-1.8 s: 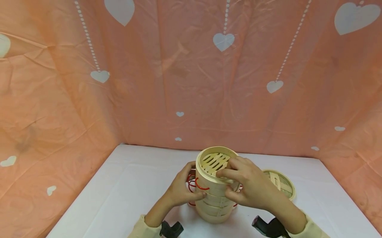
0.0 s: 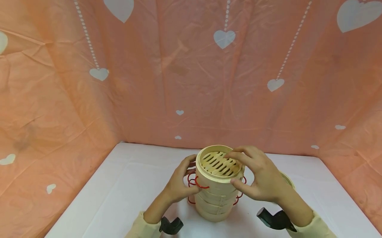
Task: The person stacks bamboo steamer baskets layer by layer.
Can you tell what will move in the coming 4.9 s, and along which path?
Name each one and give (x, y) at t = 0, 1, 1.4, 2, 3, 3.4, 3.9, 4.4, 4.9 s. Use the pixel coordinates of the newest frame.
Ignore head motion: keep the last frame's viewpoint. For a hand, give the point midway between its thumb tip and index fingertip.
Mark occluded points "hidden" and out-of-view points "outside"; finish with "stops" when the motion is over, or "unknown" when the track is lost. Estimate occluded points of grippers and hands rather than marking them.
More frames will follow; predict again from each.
woven bamboo steamer lid: (288, 181) (288, 181) (288, 181) (288, 181) (288, 181) (288, 181) (288, 181) (274, 184) (274, 184)
left hand: (200, 171) (201, 162) stops
right hand: (226, 169) (248, 160) (256, 162) (262, 170) (268, 183) (268, 191) (269, 196) stops

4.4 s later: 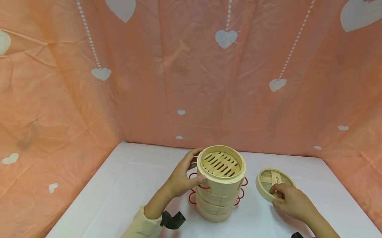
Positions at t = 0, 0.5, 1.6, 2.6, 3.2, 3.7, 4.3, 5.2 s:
woven bamboo steamer lid: (276, 186) (276, 186) (275, 183) (271, 177) (267, 165) (262, 158) (260, 150) (251, 141)
right hand: (270, 199) (270, 198) (270, 190) (268, 181) (263, 173) (260, 166) (259, 159) (253, 154)

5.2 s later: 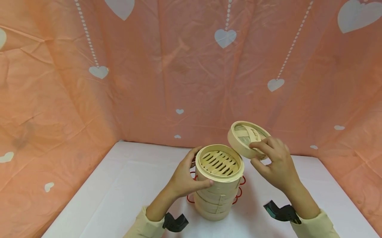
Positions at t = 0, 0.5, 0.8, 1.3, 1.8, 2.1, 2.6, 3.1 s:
woven bamboo steamer lid: (249, 140) (240, 141) (233, 146) (224, 153) (220, 156) stops
right hand: (251, 153) (244, 156) (237, 161) (229, 169) (226, 173) stops

